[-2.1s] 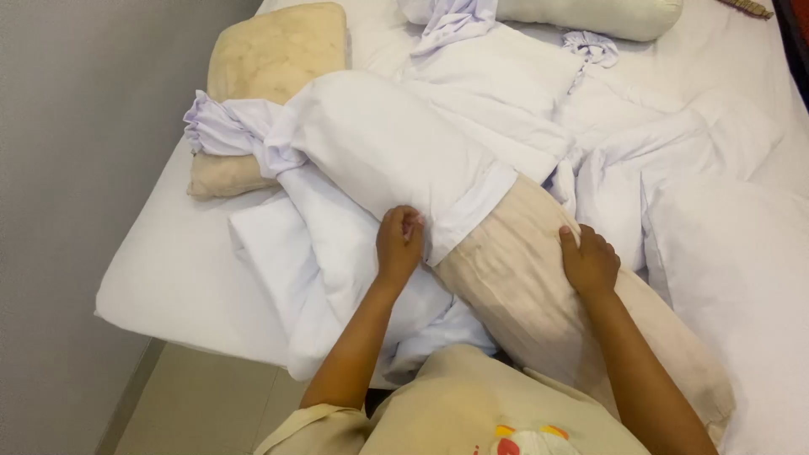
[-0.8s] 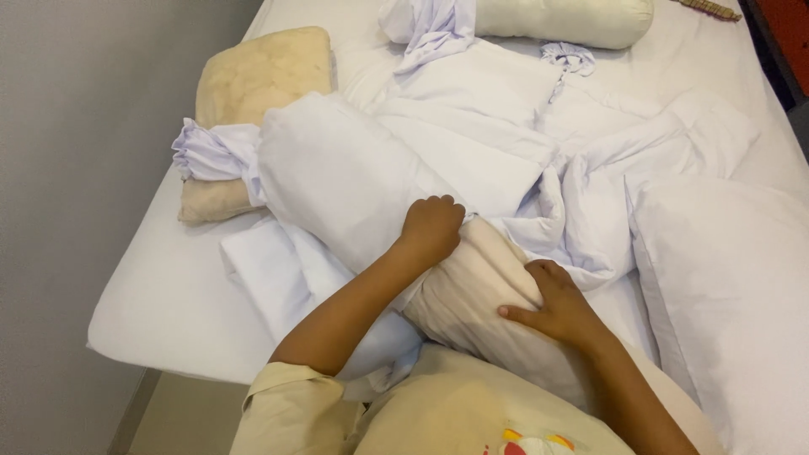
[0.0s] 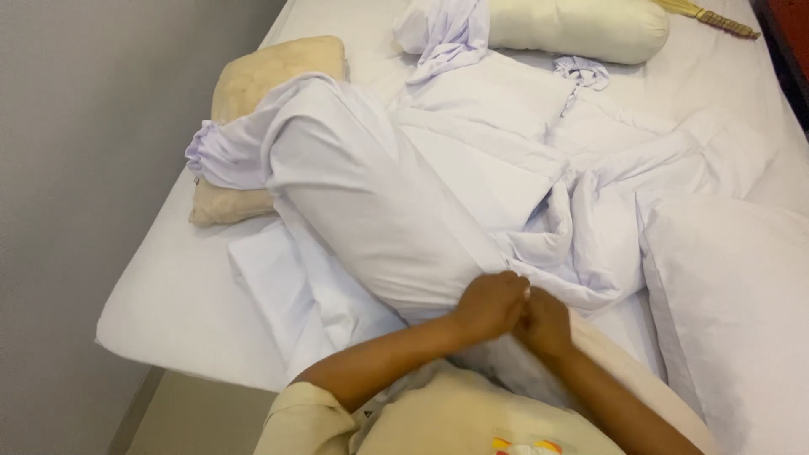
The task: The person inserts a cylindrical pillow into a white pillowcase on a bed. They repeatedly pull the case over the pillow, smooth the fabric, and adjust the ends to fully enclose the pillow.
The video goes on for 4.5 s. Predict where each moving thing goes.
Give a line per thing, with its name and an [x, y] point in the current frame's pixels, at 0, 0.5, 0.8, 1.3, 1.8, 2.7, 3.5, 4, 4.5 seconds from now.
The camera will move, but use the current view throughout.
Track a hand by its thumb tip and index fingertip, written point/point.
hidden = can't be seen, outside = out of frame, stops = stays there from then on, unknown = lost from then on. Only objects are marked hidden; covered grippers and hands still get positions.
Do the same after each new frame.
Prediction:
beige cylindrical bolster pillow: [525, 364] [622, 186] [556, 284] [527, 294] [524, 299] [503, 300] [516, 338] [526, 289] [521, 317]
white drawstring bolster pillowcase: [367, 202] [400, 89] [377, 200] [372, 195] [363, 191] [337, 192] [391, 183] [424, 143] [420, 155]
left hand: [523, 296]/[524, 293] [534, 193]/[533, 184] [435, 301]/[431, 303] [425, 278]/[431, 263] [461, 226]/[461, 217] [461, 229]/[453, 224] [539, 239]/[540, 247] [489, 214]/[490, 196] [482, 209]/[479, 219]
right hand: [515, 316]/[516, 298] [588, 216]/[577, 196] [493, 334]/[483, 320] [554, 255]/[570, 253] [548, 263]/[571, 261] [513, 303]/[533, 289] [504, 298]/[504, 282] [545, 238]/[558, 225] [494, 273]/[515, 233]

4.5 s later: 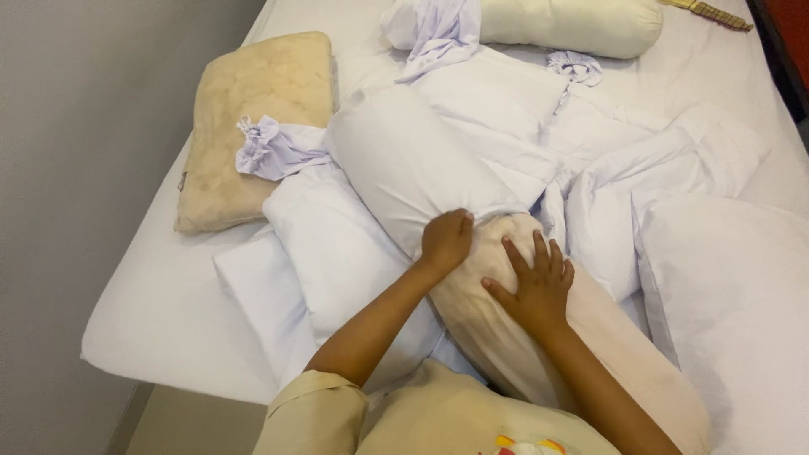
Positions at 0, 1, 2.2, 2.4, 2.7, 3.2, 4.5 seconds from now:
beige cylindrical bolster pillow: [512, 329] [518, 323] [520, 323] [522, 316] [514, 311] [514, 309] [526, 300]
white drawstring bolster pillowcase: [404, 162] [406, 181] stops
left hand: [470, 217]/[468, 227] [439, 268]/[437, 268] [428, 255]/[433, 261] [434, 256]/[437, 262] [438, 262]/[436, 267] [435, 260]/[435, 267] [423, 265]/[421, 275]
right hand: [483, 283]/[505, 241] [501, 262]/[519, 232] [504, 260]/[520, 230] [530, 232]/[528, 227] [510, 233]/[498, 213] [514, 226]/[513, 214] [520, 201]/[521, 209]

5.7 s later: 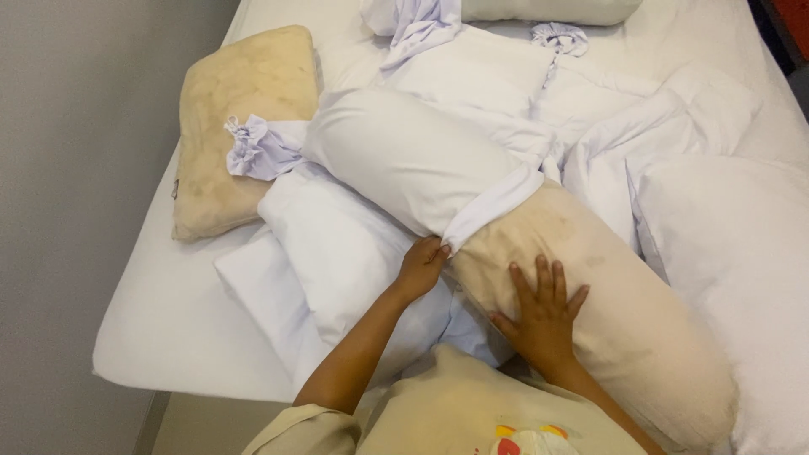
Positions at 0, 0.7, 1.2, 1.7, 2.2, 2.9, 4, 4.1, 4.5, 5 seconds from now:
beige cylindrical bolster pillow: [562, 259] [586, 299] [550, 298] [577, 285] [570, 257] [605, 258] [521, 260] [514, 260] [541, 242] [548, 248]
white drawstring bolster pillowcase: [411, 162] [386, 188] [382, 178] [398, 159] [399, 144] [404, 148] [322, 133] [337, 165] [339, 153] [347, 172]
left hand: [449, 246]/[449, 259] [459, 267]/[459, 266] [462, 265]/[460, 254] [501, 237]/[500, 227] [499, 201]/[491, 190] [488, 206]/[487, 213] [494, 187]/[479, 162] [451, 216]/[436, 188] [405, 235]/[404, 239] [464, 249]/[462, 265]
right hand: [494, 316]/[514, 268] [532, 280]/[531, 244] [543, 261]/[540, 225] [561, 222]/[559, 192] [564, 199]/[560, 173] [510, 229]/[533, 190] [517, 173]/[533, 171] [505, 195]/[512, 184] [442, 260]/[453, 214] [483, 236]/[481, 223]

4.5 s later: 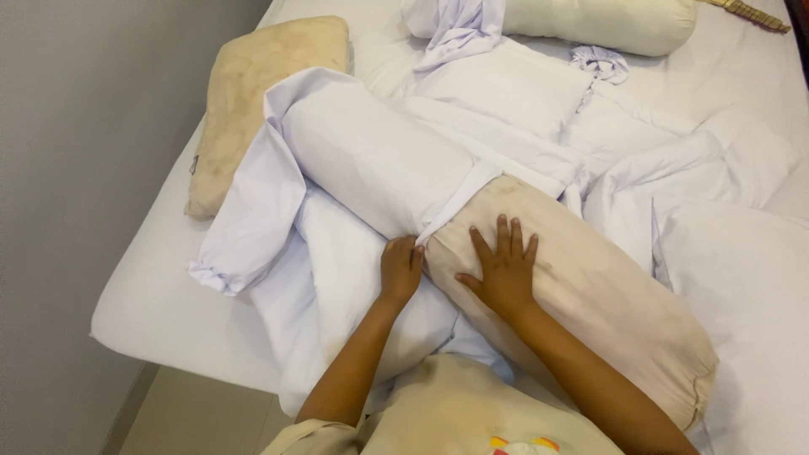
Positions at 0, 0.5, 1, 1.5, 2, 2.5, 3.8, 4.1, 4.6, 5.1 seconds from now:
beige cylindrical bolster pillow: [562, 272] [570, 280] [574, 394] outside outside outside outside outside outside outside
white drawstring bolster pillowcase: [367, 154] [374, 175] [436, 206] [668, 241] outside outside outside outside outside [714, 295]
left hand: [422, 245]/[420, 249] [483, 269]/[478, 285] [559, 277]/[551, 309] outside outside outside outside outside outside outside/[753, 432]
right hand: [456, 276]/[474, 230] [502, 256]/[501, 243] [578, 315]/[577, 330] outside outside outside outside outside outside outside

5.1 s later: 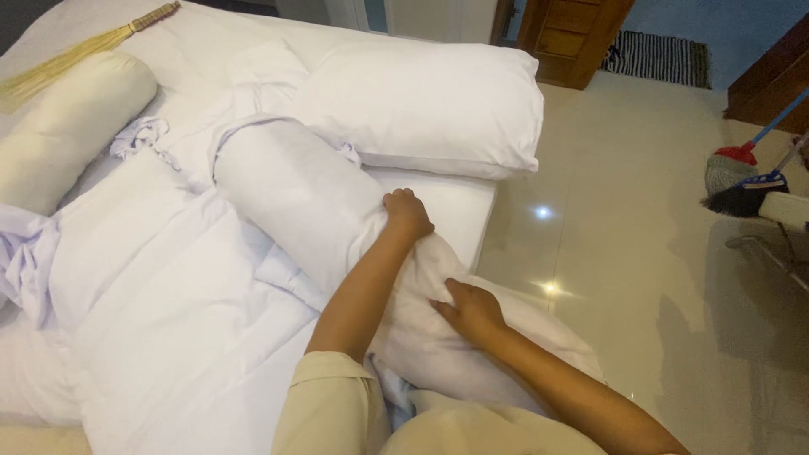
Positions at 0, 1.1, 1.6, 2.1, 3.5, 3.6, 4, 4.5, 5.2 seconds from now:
beige cylindrical bolster pillow: [430, 322] [381, 342] [217, 326] [314, 398] [313, 397] [307, 404] [267, 408] [292, 397] [309, 380]
white drawstring bolster pillowcase: [303, 196] [183, 313] outside outside outside outside outside outside outside
left hand: [430, 227]/[409, 210] [290, 285]/[296, 281] [71, 439]/[131, 420] [171, 454]/outside outside outside outside [224, 440]/[231, 447] [222, 419]/[216, 428]
right hand: [436, 303]/[447, 290] [356, 324]/[353, 292] [252, 327]/[271, 307] [243, 440]/[226, 404] [262, 376]/[278, 362] [271, 378]/[280, 363] [259, 374]/[272, 351] [312, 415]/[333, 395] [244, 369]/[237, 350]

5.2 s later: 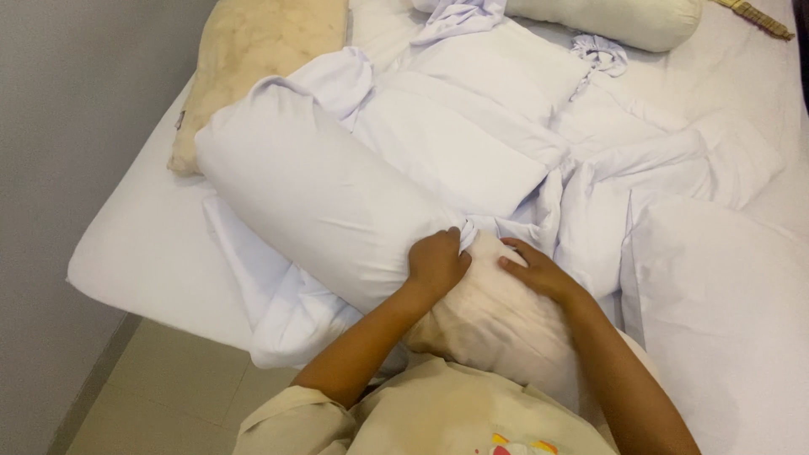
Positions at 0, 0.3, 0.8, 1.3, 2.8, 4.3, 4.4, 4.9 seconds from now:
beige cylindrical bolster pillow: [499, 316] [481, 322] [520, 330] [520, 292] [514, 285] [525, 291] [537, 295] [536, 287]
white drawstring bolster pillowcase: [322, 196] [320, 185] [402, 115] [389, 181] [387, 187] [375, 203] [378, 208] [368, 169]
left hand: [463, 252]/[453, 247] [462, 238]/[455, 235] [553, 247]/[534, 251] [413, 300]/[410, 299] [253, 21]/[260, 41] [232, 101]/[211, 120] [214, 95]/[216, 102] [250, 21]/outside
right hand: [500, 257]/[504, 240] [474, 293]/[487, 255] [525, 257]/[549, 264] [447, 334]/[442, 303] [417, 295]/[453, 257] [439, 317]/[470, 281] [475, 301]/[480, 289] [447, 312]/[476, 278]

